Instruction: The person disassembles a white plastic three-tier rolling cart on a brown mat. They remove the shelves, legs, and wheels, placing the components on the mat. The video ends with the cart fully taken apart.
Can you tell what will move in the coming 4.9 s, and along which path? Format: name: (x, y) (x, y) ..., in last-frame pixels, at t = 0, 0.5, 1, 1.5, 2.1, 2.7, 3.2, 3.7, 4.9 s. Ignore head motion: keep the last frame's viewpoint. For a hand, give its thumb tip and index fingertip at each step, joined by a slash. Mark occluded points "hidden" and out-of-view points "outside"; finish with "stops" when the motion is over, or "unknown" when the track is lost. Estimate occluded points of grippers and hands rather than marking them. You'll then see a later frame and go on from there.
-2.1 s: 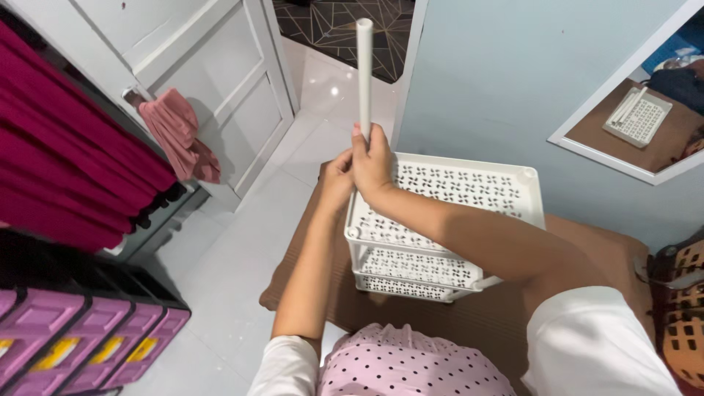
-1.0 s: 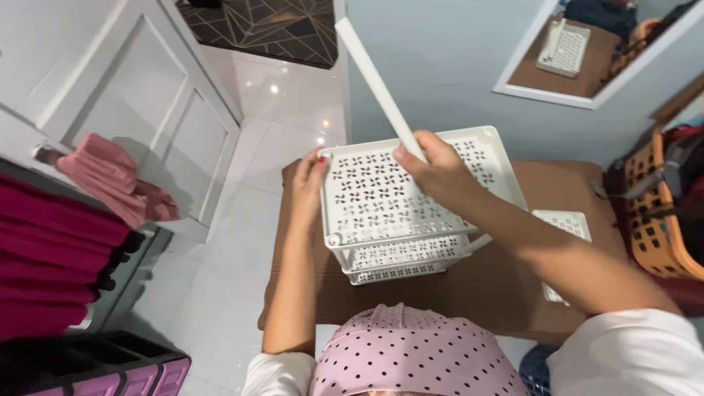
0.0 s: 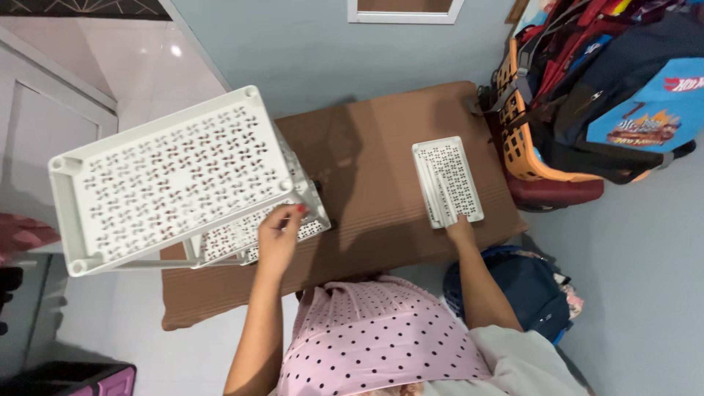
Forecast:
white plastic rod: (445, 198) (448, 181) (444, 187) (437, 170) hidden hidden hidden hidden hidden
white perforated shelf tray: (174, 181) (163, 193) (167, 195) (166, 196) (167, 173) (180, 172) (172, 170) (179, 169) (180, 169)
white plastic rolling cart: (251, 229) (259, 212) (268, 207) (260, 214) (238, 225) (230, 234) (216, 234) (222, 229) (222, 234)
white plastic rod: (301, 210) (301, 210) (301, 210) (301, 210) (301, 210) (304, 199) (306, 189) (304, 198) (304, 198)
left hand: (299, 209)/(305, 207) (268, 217)/(282, 215) (284, 199)/(302, 207) (278, 211)/(286, 209) (250, 234)/(234, 230) (229, 204)/(252, 194) (238, 193)/(258, 183) (191, 209)/(216, 187) (188, 226)/(190, 208)
right hand: (450, 217)/(455, 212) (455, 198)/(458, 183) (441, 218)/(450, 216) (432, 183)/(434, 176) (305, 191)/(299, 168) (303, 185)/(297, 180) (316, 176)/(297, 177) (268, 109)/(260, 96) (298, 101)/(289, 81)

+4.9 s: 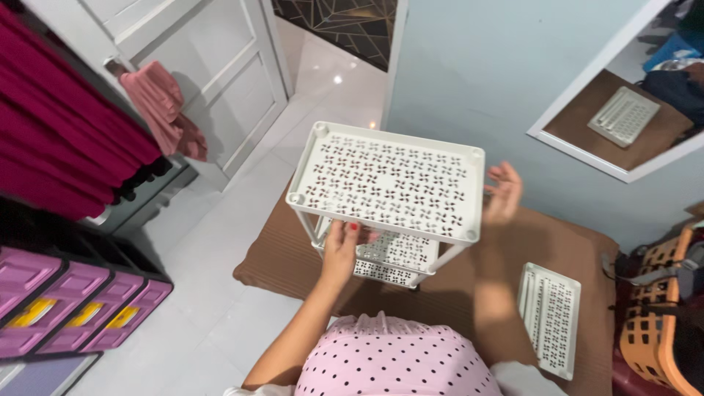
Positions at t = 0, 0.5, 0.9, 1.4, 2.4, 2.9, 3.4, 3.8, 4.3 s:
white plastic rolling cart: (382, 247) (353, 241) (335, 238) (335, 235) (332, 234) (328, 235) (360, 242) (375, 245) (383, 250)
left hand: (354, 224)/(357, 210) (299, 205)/(315, 196) (304, 210)/(320, 202) (315, 150)/(324, 135) (341, 147)/(332, 130) (305, 147)/(315, 132) (306, 164)/(313, 148) (304, 170)/(291, 149) (412, 245)/(406, 210)
right hand: (507, 184)/(503, 164) (405, 222)/(411, 206) (357, 230)/(359, 213) (355, 227)/(359, 212) (349, 233)/(351, 223) (349, 228)/(354, 223) (459, 191)/(461, 189) (488, 167)/(468, 164) (481, 174)/(469, 162)

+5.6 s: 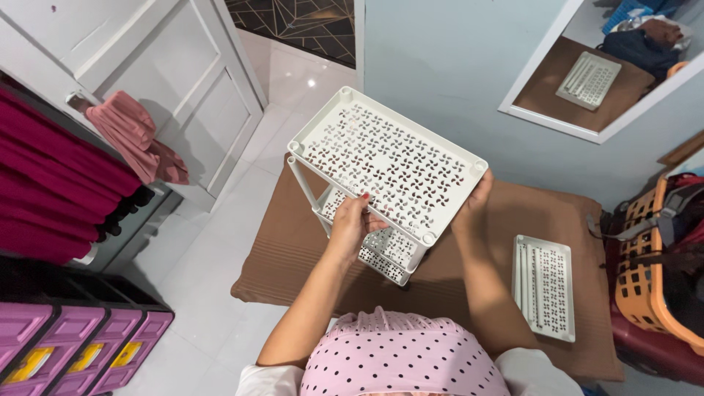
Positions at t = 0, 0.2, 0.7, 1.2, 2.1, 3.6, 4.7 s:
white perforated shelf tray: (387, 165) (386, 167) (385, 168) (381, 145) (606, 236) (560, 294) (560, 294)
white plastic rolling cart: (372, 233) (373, 234) (372, 236) (382, 241) (413, 222) (394, 219) (393, 223)
white plastic rod: (417, 257) (417, 257) (420, 260) (431, 255) (456, 264) stops
left hand: (365, 196)/(374, 198) (366, 200)/(376, 198) (367, 201)/(378, 194) (359, 192)/(371, 182) (479, 228)/(478, 218) (439, 274)/(412, 245) (409, 272)/(417, 234)
right hand: (453, 178)/(473, 161) (463, 188)/(474, 169) (429, 253)/(419, 240) (443, 259)/(424, 247) (615, 316)/(604, 313) (480, 227)/(485, 216) (448, 209)/(461, 222)

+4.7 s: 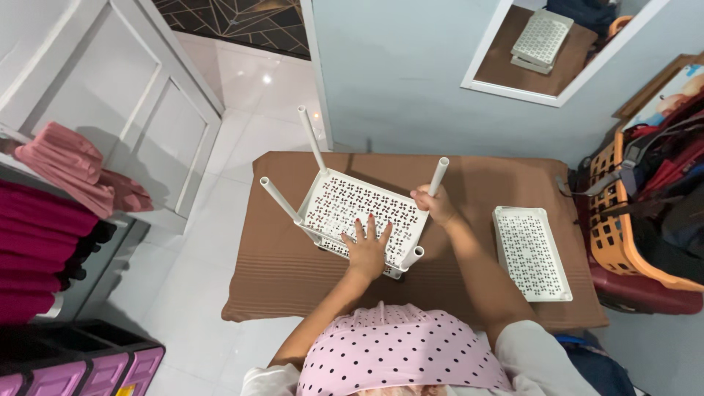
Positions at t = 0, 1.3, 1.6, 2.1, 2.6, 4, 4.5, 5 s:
white plastic rod: (436, 183) (456, 154) (506, 228) (526, 248) (530, 251) hidden hidden hidden
left hand: (386, 264)/(388, 224) (395, 282)/(411, 234) (393, 286)/(408, 235) (402, 293)/(403, 237) (403, 289)/(400, 238) (393, 269)/(393, 248) stops
right hand: (414, 194)/(429, 205) (450, 184)/(449, 191) (499, 244)/(504, 241) (525, 272)/(533, 267) (525, 274)/(529, 262) (397, 252)/(402, 265) (399, 249)/(394, 259) (398, 253)/(405, 267)

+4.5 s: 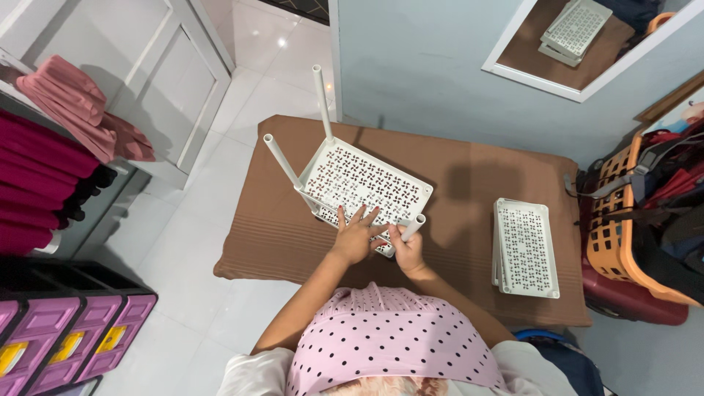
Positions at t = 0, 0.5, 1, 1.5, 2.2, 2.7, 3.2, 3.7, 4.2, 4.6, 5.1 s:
white plastic rolling cart: (364, 192) (364, 192) (363, 191) (359, 197) (362, 199) (359, 197) (358, 192) (379, 185) (389, 195) (394, 196) (383, 177)
white plastic rod: (409, 231) (410, 233) (421, 218) (506, 215) (533, 246) (529, 234) hidden hidden hidden hidden hidden
white plastic rod: (323, 103) (323, 103) (323, 103) (323, 103) (323, 103) (323, 103) (323, 103) (323, 103) (323, 103) (323, 103) (470, 165)
left hand: (381, 245)/(387, 227) (382, 246)/(388, 228) (384, 248)/(387, 228) (407, 255)/(403, 230) (413, 248)/(408, 220) (368, 225)/(326, 219) (375, 233)/(338, 220) (360, 223)/(346, 190) (350, 183)/(364, 165) (364, 174)/(365, 151) (367, 219)/(375, 201)
right hand: (393, 228)/(387, 237) (392, 231)/(397, 246) (396, 222)/(401, 237) (491, 236)/(488, 228) (524, 274)/(528, 268) (515, 242)/(521, 232) (421, 187)/(418, 179) (425, 208)/(416, 214) (379, 244)/(376, 246) (434, 217)/(436, 215) (461, 172)/(458, 174)

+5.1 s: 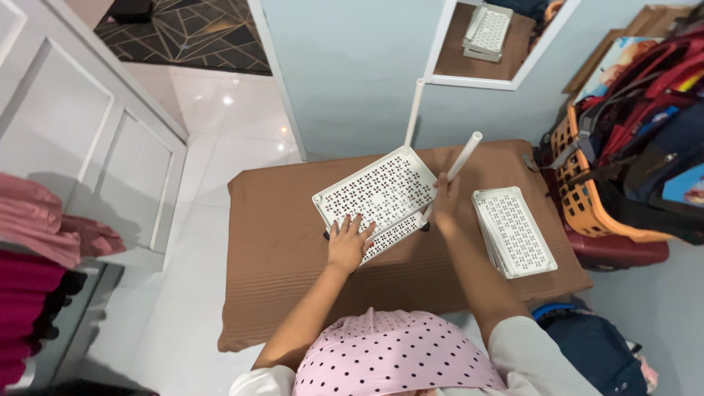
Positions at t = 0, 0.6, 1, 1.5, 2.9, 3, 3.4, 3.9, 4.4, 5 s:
white plastic rolling cart: (376, 199) (380, 198) (386, 207) (379, 206) (381, 204) (381, 203) stops
white plastic rod: (458, 165) (459, 162) (510, 164) (529, 225) hidden hidden hidden hidden hidden hidden
white plastic rod: (414, 112) (414, 112) (414, 112) (414, 112) (539, 77) (540, 66) (511, 55) (535, 44) (695, 39) (648, 122)
left hand: (372, 243)/(374, 223) (372, 237)/(370, 218) (386, 243)/(374, 226) (382, 240)/(368, 210) (394, 236)/(373, 204) (392, 237)/(374, 203) (379, 232)/(376, 204) (378, 229)/(376, 204) (381, 233)/(378, 204) (379, 238)/(376, 204)
right hand: (443, 174)/(441, 177) (437, 180)/(447, 193) (503, 186)/(500, 197) (520, 247)/(519, 245) (405, 137)/(408, 143) (407, 135)/(408, 142) (413, 129)/(414, 148) (409, 137)/(423, 150) (432, 130)/(447, 145) (521, 181)/(522, 185)

